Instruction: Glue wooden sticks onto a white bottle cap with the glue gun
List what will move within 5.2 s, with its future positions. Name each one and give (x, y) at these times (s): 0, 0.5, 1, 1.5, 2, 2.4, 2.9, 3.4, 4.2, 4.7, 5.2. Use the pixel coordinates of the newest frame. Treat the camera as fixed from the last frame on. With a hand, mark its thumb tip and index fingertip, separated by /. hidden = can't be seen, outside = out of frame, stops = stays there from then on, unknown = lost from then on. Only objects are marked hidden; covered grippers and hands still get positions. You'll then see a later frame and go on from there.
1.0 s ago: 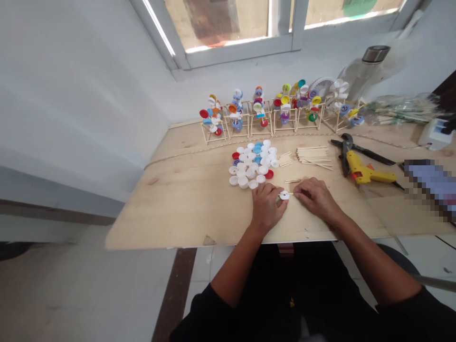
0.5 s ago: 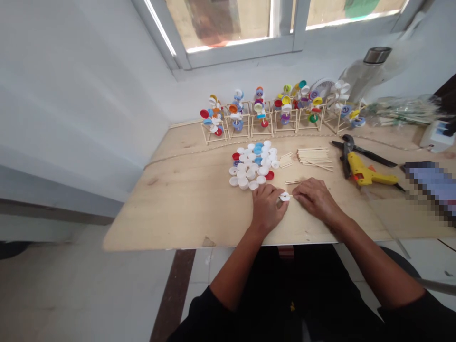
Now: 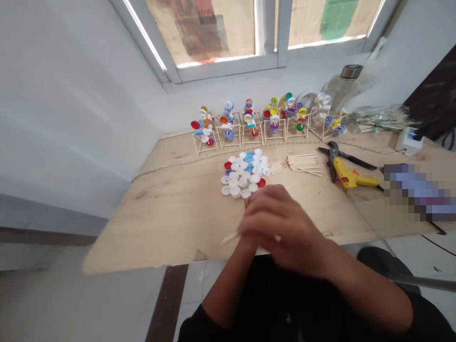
yellow glue gun: (345, 175) (345, 175) (345, 173) (344, 172) (351, 175) (307, 209) (300, 207) (300, 207) stops
thin wooden stick: (234, 236) (293, 196) stops
right hand: (246, 230)/(240, 239) (294, 195)/(293, 198) (359, 181)/(356, 172) (353, 181)/(350, 169) (342, 190)/(342, 181) (305, 222)/(303, 223) (297, 215)/(299, 215) (297, 216)/(299, 220) (298, 218)/(302, 221) stops

